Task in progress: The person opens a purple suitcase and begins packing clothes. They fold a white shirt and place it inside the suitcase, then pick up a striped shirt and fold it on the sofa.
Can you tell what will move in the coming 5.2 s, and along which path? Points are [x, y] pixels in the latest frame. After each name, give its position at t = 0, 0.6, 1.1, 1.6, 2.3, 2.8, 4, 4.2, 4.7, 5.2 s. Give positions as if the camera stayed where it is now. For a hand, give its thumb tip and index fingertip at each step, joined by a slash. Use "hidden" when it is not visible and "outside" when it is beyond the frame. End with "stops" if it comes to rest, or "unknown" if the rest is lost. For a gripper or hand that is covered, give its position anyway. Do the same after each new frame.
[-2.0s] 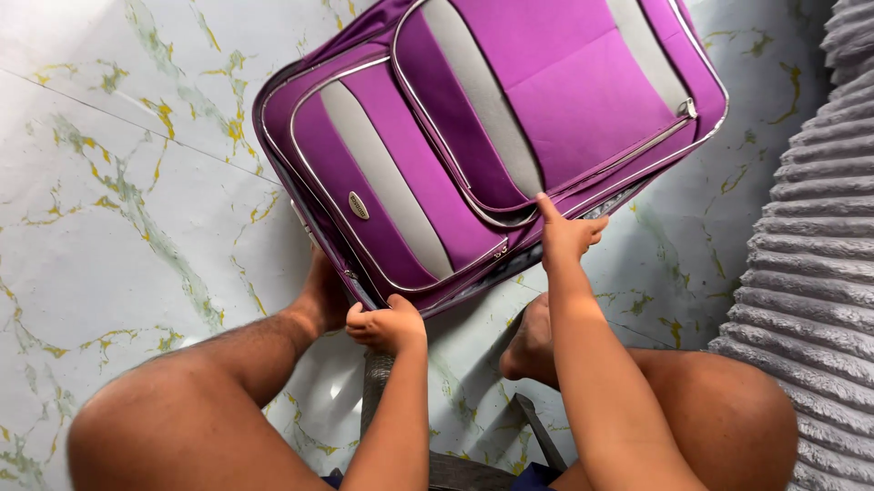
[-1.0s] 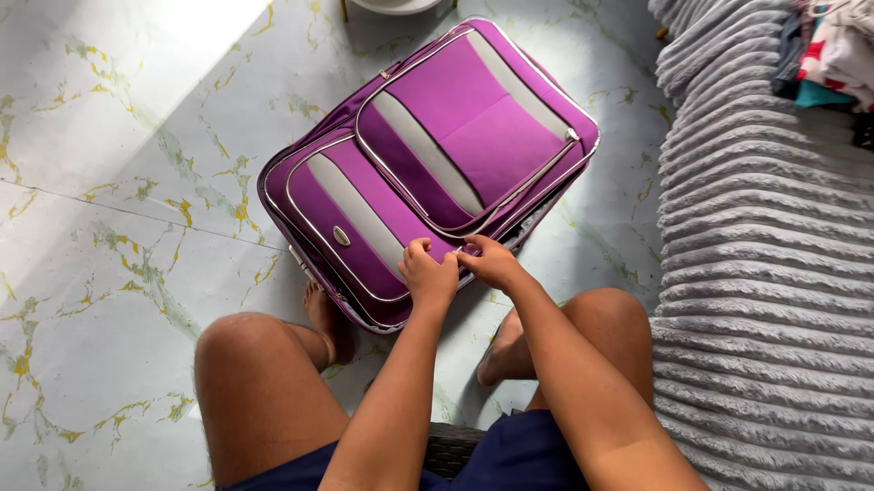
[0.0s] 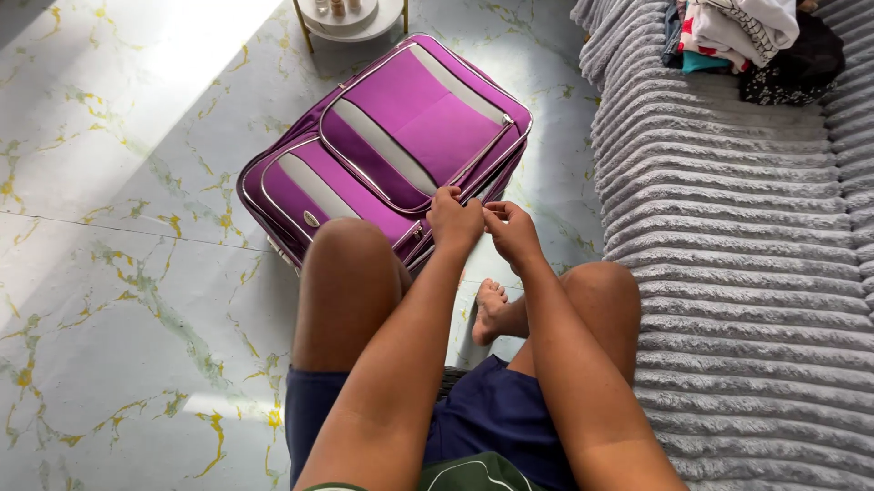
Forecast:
purple suitcase: [386, 157] [386, 157] [385, 141] [386, 141] [386, 115] [400, 112] [397, 121] [394, 134] [399, 121] [406, 131]
left hand: [472, 201]/[455, 192] [449, 171]/[425, 172] [408, 145]/[381, 163] [370, 140]/[369, 169] [398, 48]/[429, 48] [473, 31]/[457, 23] [450, 27]/[426, 10] [461, 43]/[444, 20] [483, 55]/[477, 42] [519, 46]/[510, 33]
right hand: [482, 210]/[484, 210] [478, 161]/[483, 164] [438, 158]/[447, 156] [424, 172]/[441, 156] [460, 111]/[475, 95] [521, 69]/[518, 76] [534, 72]/[532, 79] [542, 82]/[540, 91] [538, 91]/[539, 100] [537, 95]/[535, 105]

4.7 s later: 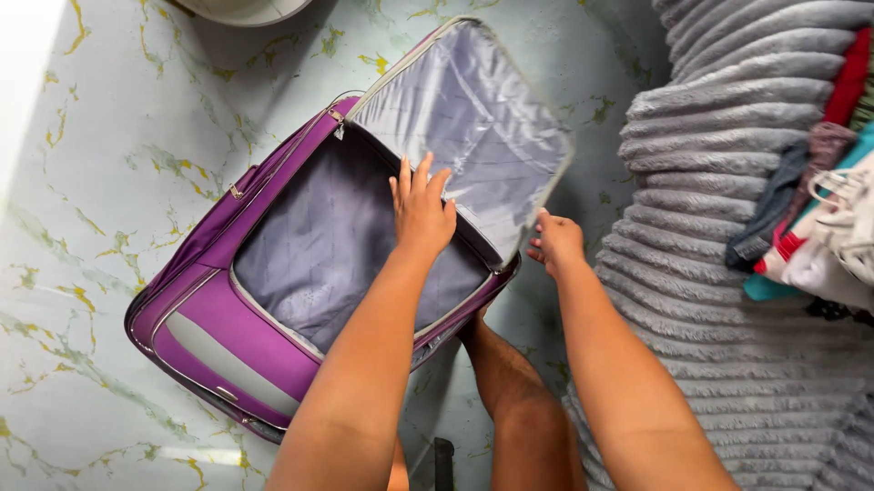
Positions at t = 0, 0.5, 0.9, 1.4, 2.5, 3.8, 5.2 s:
purple suitcase: [328, 259] [342, 246] stops
clothes stack with white shirt on top: [819, 235] [819, 235] [819, 235] [819, 235] [807, 232] outside outside
left hand: [453, 204]/[447, 172] [488, 341]/[481, 302] [629, 456]/[614, 400] [811, 449]/[705, 366] [820, 157]/[784, 189] outside [865, 396]/[813, 346]
right hand: [542, 212]/[541, 223] [516, 337]/[513, 340] [593, 448]/[579, 441] [772, 472]/[737, 465] outside outside outside/[852, 430]

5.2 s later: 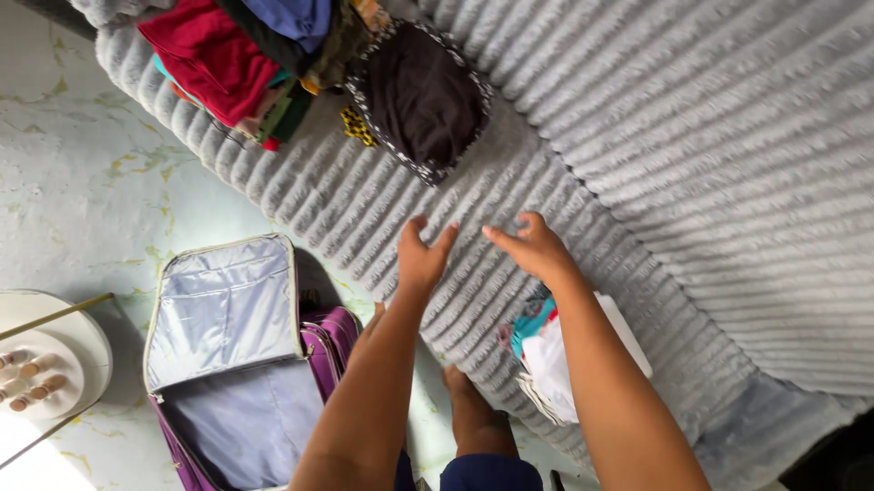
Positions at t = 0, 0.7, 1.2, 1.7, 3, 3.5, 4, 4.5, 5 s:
black and floral clothes stack: [419, 100] [427, 95] [452, 190] [521, 315] [462, 306] stops
clothes stack with red garment on top: [218, 65] [218, 65] [218, 65] [218, 65] [218, 65] [234, 74] [253, 143] [451, 213] [572, 246]
left hand: [455, 228]/[426, 219] [399, 93]/[375, 90] [425, 196]/[419, 184] [488, 318]/[483, 296] [256, 153]/[228, 170] [198, 57]/[208, 104] [219, 143]/[234, 136] [434, 219]/[425, 201] [566, 258]/[542, 246]
right hand: [487, 233]/[524, 217] [433, 109]/[468, 122] [464, 209]/[467, 208] [535, 335]/[539, 316] [349, 172]/[378, 172] [248, 68]/[279, 95] [279, 156]/[285, 151] [477, 233]/[468, 214] [592, 260]/[590, 248]

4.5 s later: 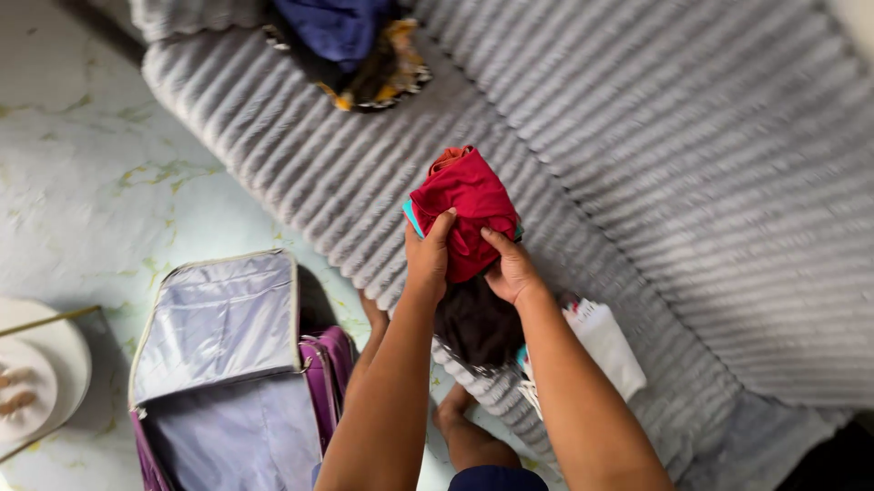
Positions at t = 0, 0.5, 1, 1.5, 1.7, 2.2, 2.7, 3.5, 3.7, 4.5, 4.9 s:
clothes stack with red garment on top: [464, 211] [567, 255] [560, 261] [569, 250] stops
clothes stack with navy camisole on top: [344, 41] [344, 41] [344, 41] [344, 41] [344, 41] [349, 36] [356, 61] [656, 254] [734, 305] [695, 340] [683, 338]
left hand: [452, 210]/[442, 198] [563, 264]/[540, 256] [549, 274]/[523, 272] [400, 174]/[380, 196] [339, 107]/[322, 146] [340, 37]/[320, 67] [345, 83]/[342, 82] [643, 298]/[626, 267] [716, 345]/[697, 314] [682, 368]/[667, 369] [628, 375]/[625, 365]
right hand: [486, 231]/[476, 218] [585, 269]/[583, 261] [579, 272]/[611, 243] [483, 161]/[509, 146] [451, 91]/[463, 115] [389, 32]/[398, 64] [380, 101]/[408, 96] [669, 312]/[691, 284] [751, 363]/[763, 339] [716, 383]/[743, 383] [649, 365]/[676, 362]

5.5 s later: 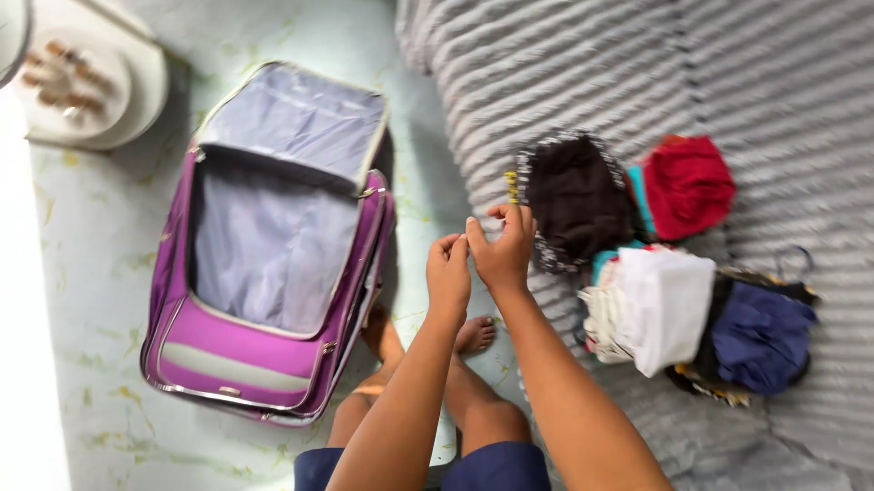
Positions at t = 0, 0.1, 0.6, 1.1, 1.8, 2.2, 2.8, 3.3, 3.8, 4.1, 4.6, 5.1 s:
purple suitcase: [270, 273] [270, 273] [247, 270] [258, 285] [255, 286] [261, 282] [269, 276] [285, 274] [316, 244] [308, 238] [301, 244] [295, 253]
left hand: [461, 239]/[461, 238] [403, 247]/[405, 251] [322, 276]/[350, 301] [348, 279]/[359, 295] [362, 290]/[360, 294] [351, 305]/[349, 310] [348, 309]/[344, 320] [361, 315]/[352, 320] [367, 316]/[357, 315] [352, 328]/[349, 331] [387, 321]/[373, 326] [379, 328]/[384, 319]
right hand: [472, 224]/[489, 217] [410, 230]/[428, 219] [333, 214]/[369, 182] [367, 194]/[379, 169] [358, 233]/[360, 213] [369, 214]/[371, 197] [390, 178]/[396, 186] [433, 208]/[437, 202] [479, 229]/[484, 220] [463, 260]/[471, 252] [431, 291]/[452, 277] [417, 321]/[413, 298]

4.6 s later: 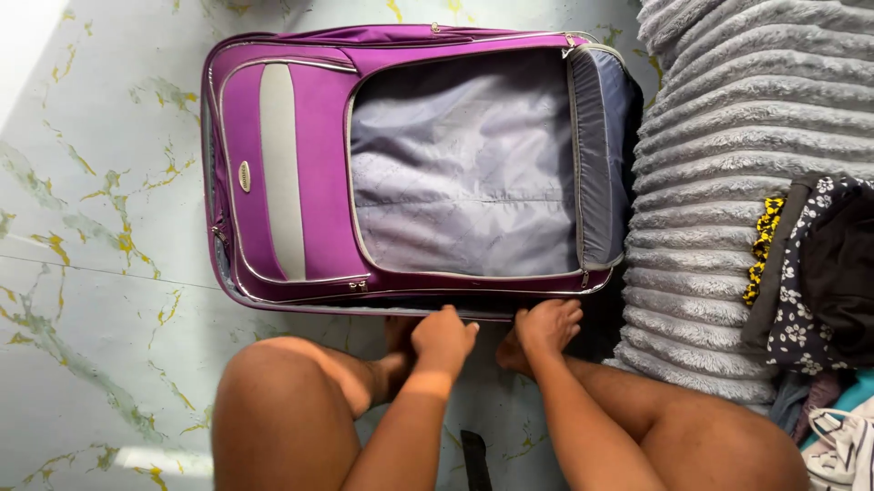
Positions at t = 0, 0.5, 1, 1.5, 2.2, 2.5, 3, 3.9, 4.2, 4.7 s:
purple suitcase: [417, 170] [405, 176] [408, 186] [418, 205] [441, 216] stops
clothes stack with white shirt on top: [833, 436] [833, 436] [833, 436] [833, 436] [833, 436] [833, 436] [833, 436] [833, 436] [822, 396] [801, 377]
left hand: [474, 320]/[446, 317] [449, 324]/[458, 316] [437, 347]/[441, 343] [468, 353]/[466, 334] [660, 383]/[647, 348] [701, 394]/[692, 359] [679, 369]/[668, 347] outside outside outside
right hand: [526, 309]/[561, 305] [507, 338]/[508, 307] [493, 337]/[490, 323] [494, 346]/[505, 330] [676, 402]/[680, 366] [724, 421]/[715, 397] [708, 395]/[708, 382] outside outside outside

